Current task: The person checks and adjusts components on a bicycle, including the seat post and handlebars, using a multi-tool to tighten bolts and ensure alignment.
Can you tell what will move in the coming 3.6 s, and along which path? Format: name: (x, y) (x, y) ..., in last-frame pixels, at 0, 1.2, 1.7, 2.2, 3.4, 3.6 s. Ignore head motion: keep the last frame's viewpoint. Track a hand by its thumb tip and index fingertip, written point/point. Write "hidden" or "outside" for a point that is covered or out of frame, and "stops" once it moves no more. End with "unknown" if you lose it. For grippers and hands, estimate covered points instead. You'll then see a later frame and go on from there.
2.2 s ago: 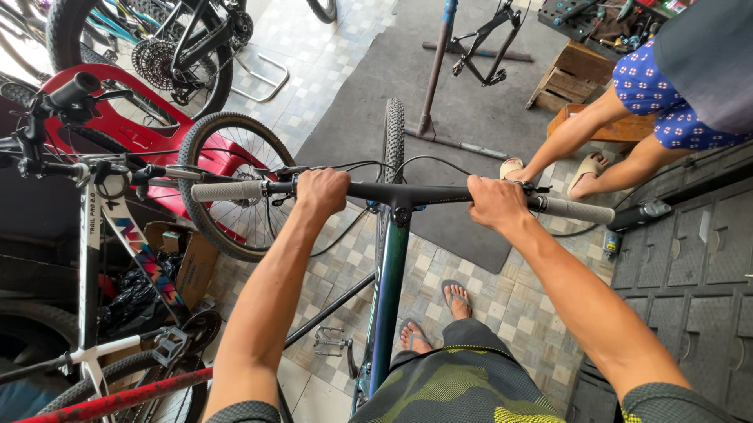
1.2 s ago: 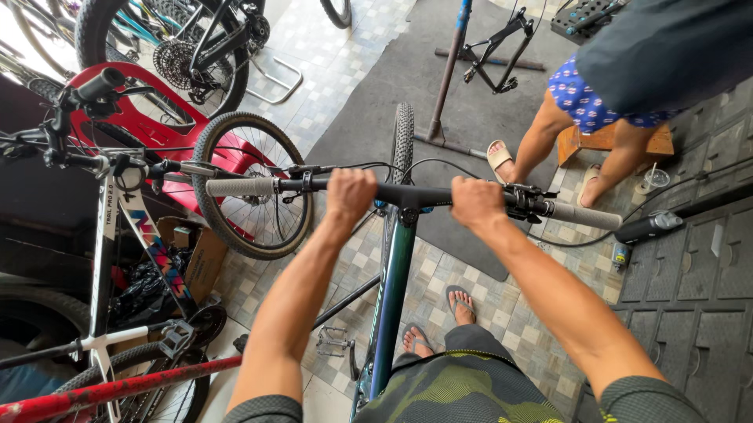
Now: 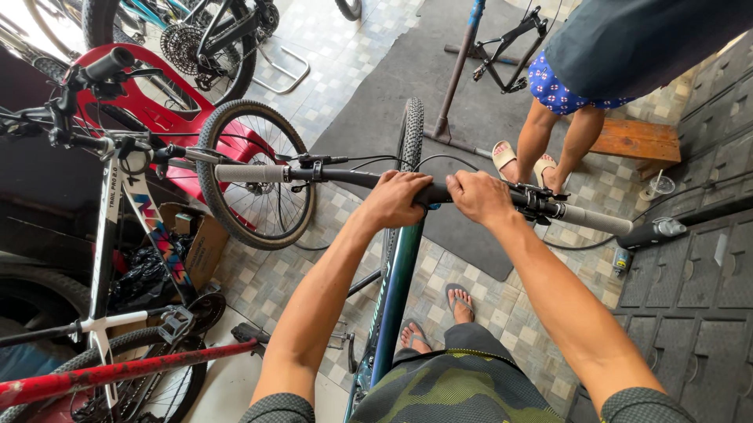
green-purple mountain bike: (387, 329) (383, 320) (349, 313) (361, 281) (332, 291) (327, 293)
left hand: (419, 204)/(428, 175) (392, 164)/(378, 179) (340, 150)/(329, 167) (340, 242)/(320, 229) (488, 391)/(481, 393) (493, 387)/(487, 389)
right hand: (447, 178)/(458, 188) (435, 180)/(433, 170) (498, 212)/(507, 171) (509, 193)/(505, 164) (446, 144)/(440, 113) (439, 139)/(435, 113)

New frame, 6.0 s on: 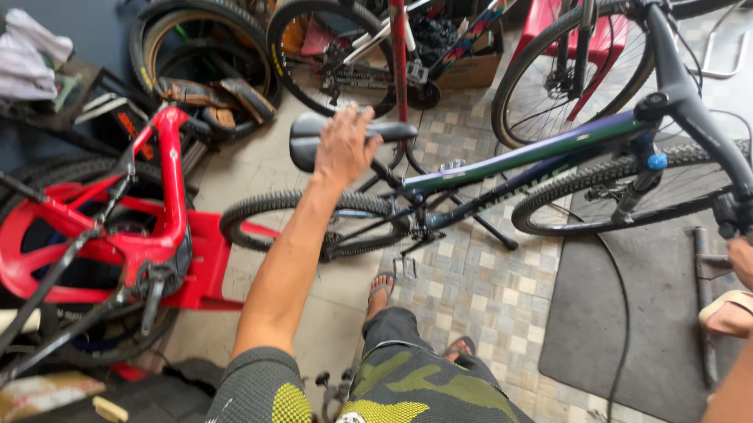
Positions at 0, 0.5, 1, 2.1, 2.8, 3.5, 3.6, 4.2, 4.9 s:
green-purple mountain bike: (488, 172) (499, 179) (508, 185) (457, 141) (433, 163) (433, 147) (431, 144) (420, 149) (419, 151)
left hand: (382, 140)/(373, 112) (314, 146)/(296, 126) (482, 148)/(459, 161) (357, 139)/(374, 129) (373, 148)/(381, 152) (370, 154)/(379, 151) (368, 156)/(380, 150) (368, 154)/(383, 148) (366, 126)/(379, 122)

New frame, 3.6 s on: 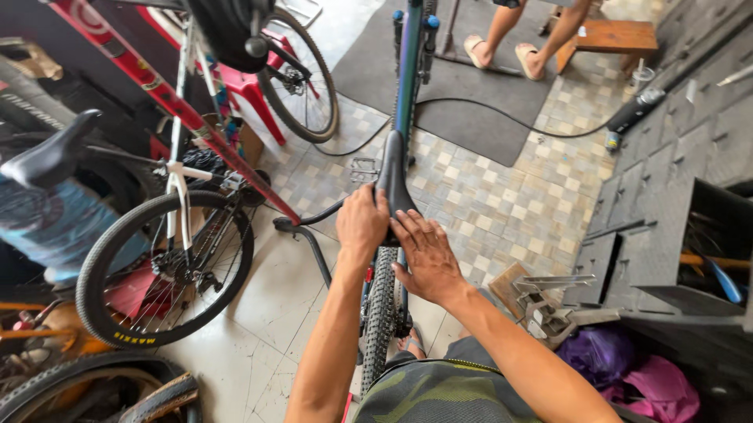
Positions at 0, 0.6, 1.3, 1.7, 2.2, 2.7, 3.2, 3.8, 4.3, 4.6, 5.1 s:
green-purple mountain bike: (404, 112) (405, 123) (392, 141) (382, 128) (370, 111) stops
left hand: (381, 192)/(371, 187) (378, 191)/(372, 181) (345, 191)/(341, 182) (353, 193)/(349, 183) (349, 187)/(349, 177) stops
right hand: (394, 265)/(394, 219) (427, 222)/(416, 212) (432, 233)/(424, 224) (375, 220)/(368, 202) (361, 216)/(357, 187) stops

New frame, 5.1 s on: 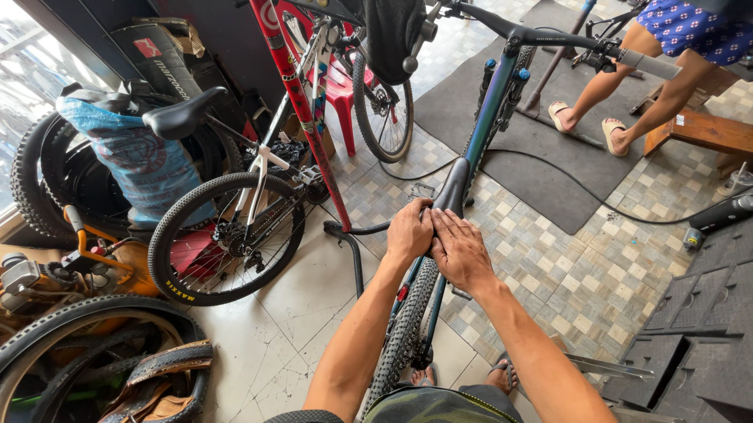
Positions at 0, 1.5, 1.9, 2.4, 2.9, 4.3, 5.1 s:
green-purple mountain bike: (475, 143) (475, 149) (472, 154) (494, 148) (491, 140) (488, 154) (487, 151)
left hand: (428, 209)/(429, 201) (421, 209)/(423, 201) (418, 208)/(421, 199) (415, 210)/(411, 207) (405, 224)/(394, 226) (411, 217)/(399, 222) (411, 216)/(400, 220)
right hand: (436, 240)/(436, 213) (430, 242)/(430, 212) (429, 239)/(425, 209) (439, 218)/(420, 198) (440, 232)/(411, 207) (442, 212)/(417, 208) (443, 209)/(420, 204)

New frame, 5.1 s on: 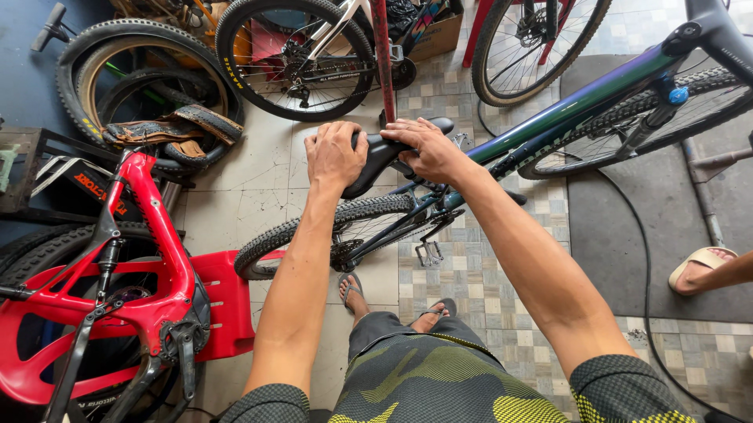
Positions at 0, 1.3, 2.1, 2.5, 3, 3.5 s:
green-purple mountain bike: (506, 146) (499, 150) (482, 154) (459, 160) (449, 167) (452, 166)
left hand: (364, 136)/(357, 132) (373, 136)/(366, 129) (319, 233)/(313, 212) (314, 243)/(318, 215) (318, 244)/(320, 213) (307, 238)/(314, 209)
right hand: (401, 159)/(382, 133) (412, 157)/(391, 133) (384, 158)/(384, 136) (371, 165)/(387, 136) (352, 173)/(376, 144) (355, 170)/(380, 142)

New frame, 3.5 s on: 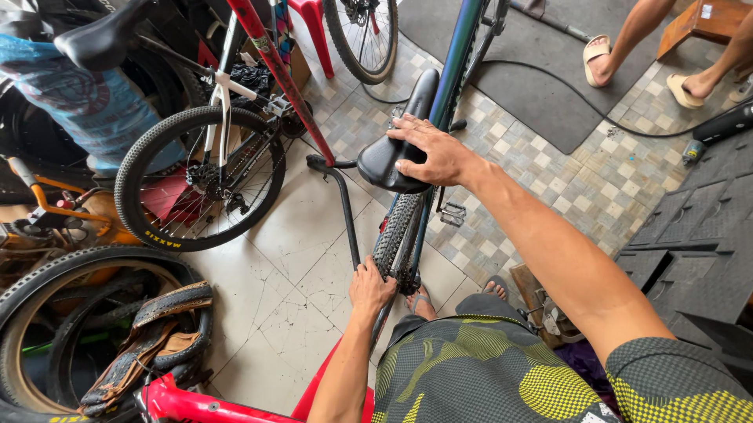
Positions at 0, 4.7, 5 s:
green-purple mountain bike: (444, 103) (501, 80) (501, 80)
right hand: (401, 168)/(391, 135) outside outside

